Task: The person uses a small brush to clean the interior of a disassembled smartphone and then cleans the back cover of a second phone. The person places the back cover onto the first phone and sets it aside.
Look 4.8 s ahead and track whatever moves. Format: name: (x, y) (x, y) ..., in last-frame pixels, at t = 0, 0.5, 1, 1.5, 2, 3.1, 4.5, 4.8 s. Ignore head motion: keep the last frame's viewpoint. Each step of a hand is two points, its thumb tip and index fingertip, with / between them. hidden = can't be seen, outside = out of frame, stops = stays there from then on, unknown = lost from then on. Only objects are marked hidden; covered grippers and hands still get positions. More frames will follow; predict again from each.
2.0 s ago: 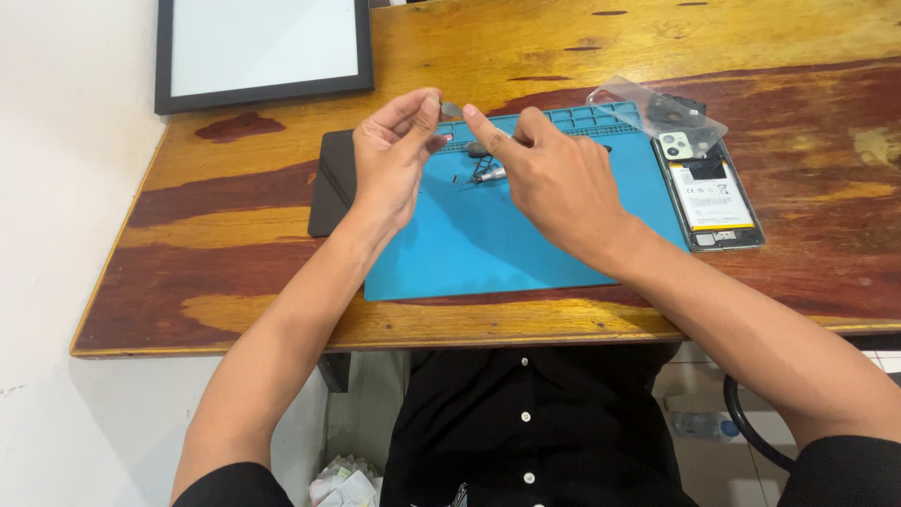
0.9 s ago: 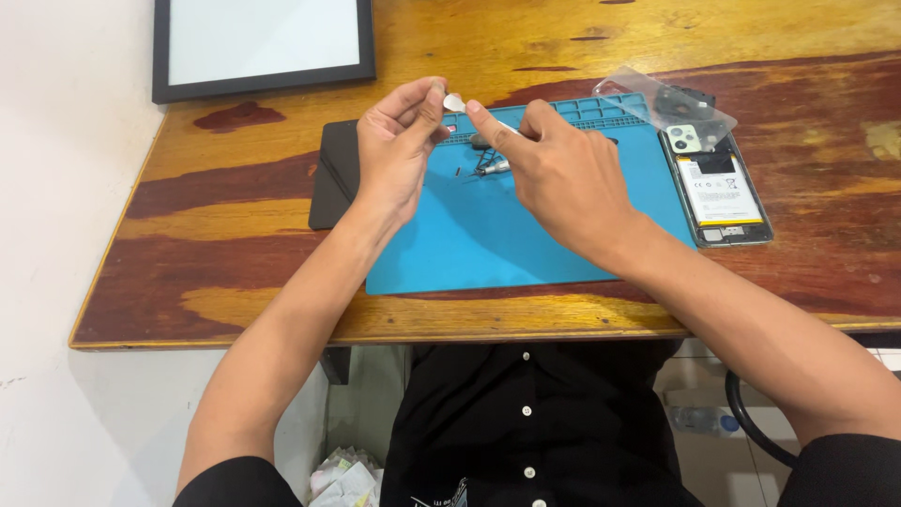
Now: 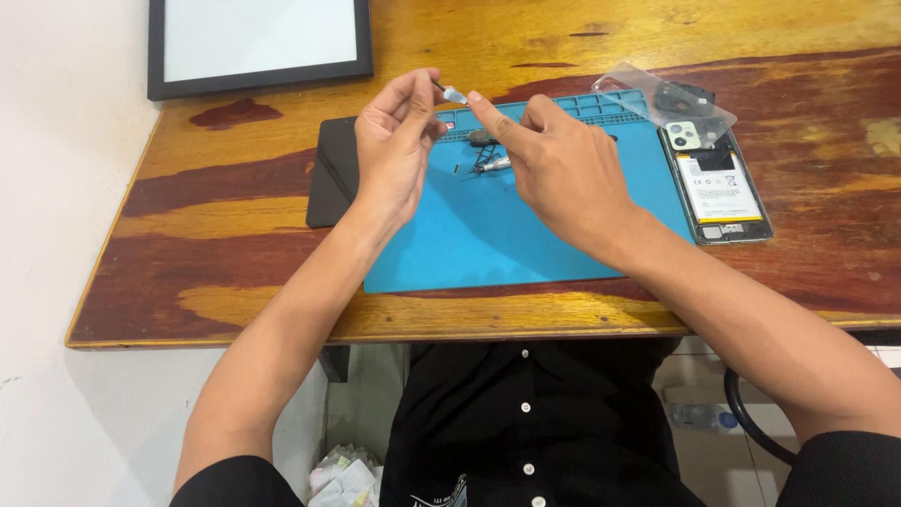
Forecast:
left hand: (425, 85)/(437, 73) (424, 85)/(435, 86) (432, 90)/(439, 90) (429, 89)/(437, 92) (427, 89)/(432, 91) (419, 83)/(424, 83) (427, 91)/(434, 84) (419, 85)/(424, 82)

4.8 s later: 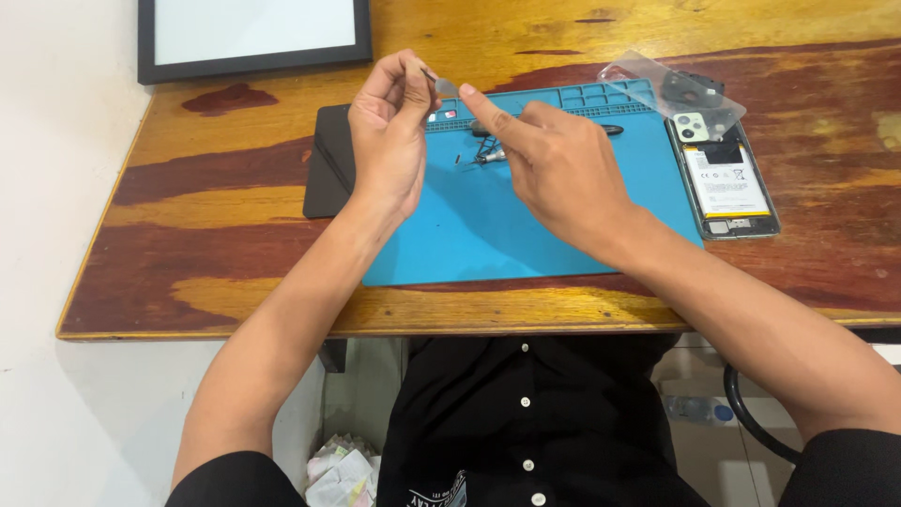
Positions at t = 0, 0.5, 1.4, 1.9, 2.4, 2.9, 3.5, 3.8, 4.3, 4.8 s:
metal pry tool: (448, 87) (449, 92) (453, 88) (507, 86) (517, 74) (510, 79) (517, 83) (529, 141) (533, 172) (506, 181)
small thin black phone part: (428, 75) (433, 80) (440, 88) (457, 98) (481, 100) (485, 105) (506, 167) (497, 189) stops
left hand: (420, 70)/(426, 67) (433, 77)/(437, 80) (433, 81)/(441, 79) (454, 88)/(454, 68) (479, 104)/(489, 93) (480, 106)/(483, 99) (506, 152)/(509, 154) (499, 189)/(500, 185) (496, 184)/(498, 180) (495, 182)/(493, 178)
right hand: (505, 142)/(464, 88) (511, 149)/(464, 94) (509, 143)/(470, 86) (506, 114)/(505, 68) (505, 100)/(502, 111) (500, 104)/(497, 119) (526, 94)/(530, 97) (546, 142)/(548, 137) (536, 182)/(532, 172) (525, 187)/(552, 171)

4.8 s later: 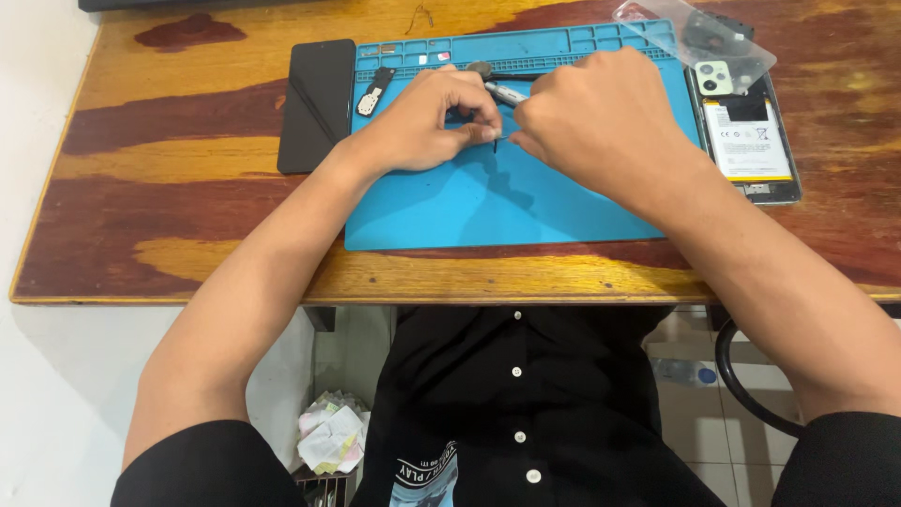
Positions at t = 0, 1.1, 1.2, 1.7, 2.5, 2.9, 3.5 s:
metal pry tool: (508, 137) (489, 89) (489, 89) (490, 89) hidden hidden hidden
right hand: (529, 144)/(561, 126) (519, 138)/(546, 100) (520, 138)/(546, 98) (512, 132)/(534, 91) (516, 142)/(538, 94) (516, 143)/(523, 108) (510, 128)/(513, 97)

